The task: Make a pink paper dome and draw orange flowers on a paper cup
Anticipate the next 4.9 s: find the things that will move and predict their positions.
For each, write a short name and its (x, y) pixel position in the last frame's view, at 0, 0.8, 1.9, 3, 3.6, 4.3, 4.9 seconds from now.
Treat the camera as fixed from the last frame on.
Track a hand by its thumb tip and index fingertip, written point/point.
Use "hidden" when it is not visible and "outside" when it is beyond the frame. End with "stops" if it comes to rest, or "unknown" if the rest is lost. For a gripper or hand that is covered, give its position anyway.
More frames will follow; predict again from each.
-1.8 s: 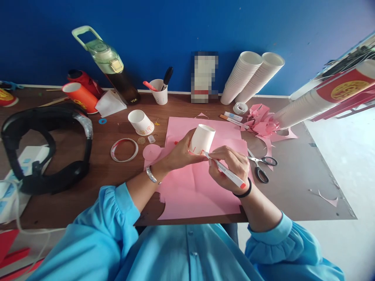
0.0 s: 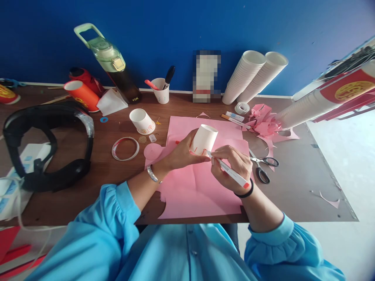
white marker with orange end: (229, 170) (240, 165) (242, 167) (235, 171) stops
left hand: (213, 159)/(208, 132) (207, 153)/(204, 132) (205, 152)/(212, 136) (207, 163)/(210, 139) (204, 160)/(209, 138) (205, 160)/(209, 140) (205, 159)/(209, 141)
right hand: (216, 157)/(211, 159) (223, 153)/(223, 154) (224, 155)/(223, 156) (218, 160)/(215, 160) stops

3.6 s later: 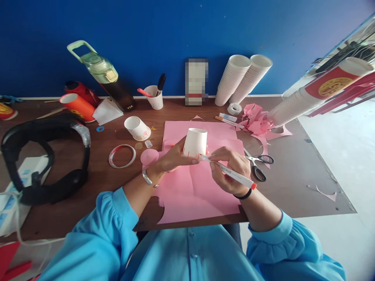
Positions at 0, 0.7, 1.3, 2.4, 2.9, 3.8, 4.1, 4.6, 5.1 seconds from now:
white paper cup with orange drawings: (196, 143) (196, 143) (196, 143) (197, 144) (202, 150) (196, 144) stops
white marker with orange end: (229, 172) (226, 172) (227, 171) (214, 148) (216, 149) (221, 143) (238, 167) (228, 168) (227, 169)
left hand: (199, 162)/(202, 140) (199, 163)/(203, 142) (200, 162)/(203, 143) (194, 158)/(204, 142) (206, 172)/(211, 138) (200, 162)/(202, 139) stops
right hand: (214, 161)/(210, 163) (211, 161)/(207, 163) (212, 160)/(209, 161) (196, 164)/(207, 132) (201, 156)/(209, 133) (198, 159)/(216, 129) (215, 156)/(213, 143) (211, 159)/(213, 163) (210, 160)/(213, 163)

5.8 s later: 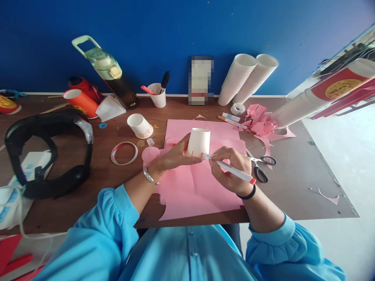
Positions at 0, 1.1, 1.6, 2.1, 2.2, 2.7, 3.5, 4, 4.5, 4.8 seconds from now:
white marker with orange end: (230, 169) (230, 169) (220, 143) (217, 145) (219, 144) (230, 150) (230, 169) stops
right hand: (213, 159)/(215, 163) (213, 158)/(215, 163) (200, 161)/(216, 129) (201, 156)/(209, 134) (200, 157)/(212, 132) (211, 155)/(219, 137) (214, 158)/(212, 161) stops

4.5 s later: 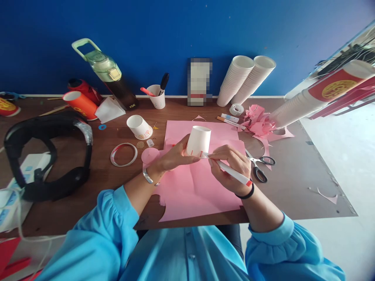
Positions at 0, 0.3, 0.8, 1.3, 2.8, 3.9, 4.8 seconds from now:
white marker with orange end: (227, 169) (228, 168) (228, 170) (242, 156) (238, 164) (225, 169) (222, 170)
right hand: (212, 157)/(210, 160) (214, 156)/(211, 159) (213, 157)/(211, 161) (224, 152)/(224, 141) (221, 156)/(223, 156) (212, 160)/(210, 162) (210, 159)/(208, 160)

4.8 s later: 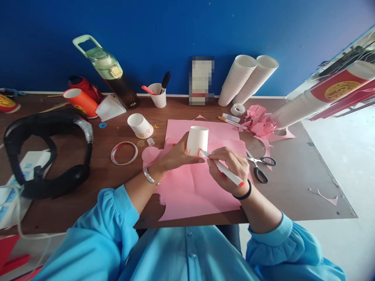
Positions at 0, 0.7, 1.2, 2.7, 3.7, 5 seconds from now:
white marker with orange end: (223, 169) (224, 169) (223, 170) (222, 170) (222, 170) (221, 150)
left hand: (206, 160)/(202, 136) (207, 160)/(201, 136) (206, 159)/(201, 136) (208, 161)/(201, 136) (207, 160)/(201, 136) (201, 153)/(206, 135)
right hand: (211, 158)/(209, 160) (212, 158)/(209, 161) (211, 159)/(208, 162) (210, 158)/(207, 161) (210, 159)/(207, 162) (210, 152)/(211, 139)

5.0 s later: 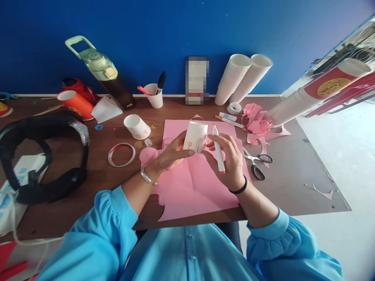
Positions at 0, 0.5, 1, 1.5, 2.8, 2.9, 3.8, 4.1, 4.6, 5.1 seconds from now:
white marker with orange end: (218, 149) (228, 156) (226, 166) stops
right hand: (207, 151)/(207, 138) (217, 151)/(212, 140) (215, 157)/(211, 158) (214, 158)/(209, 157) (212, 157)/(209, 158) (213, 156)/(209, 157) (215, 156)/(210, 156) stops

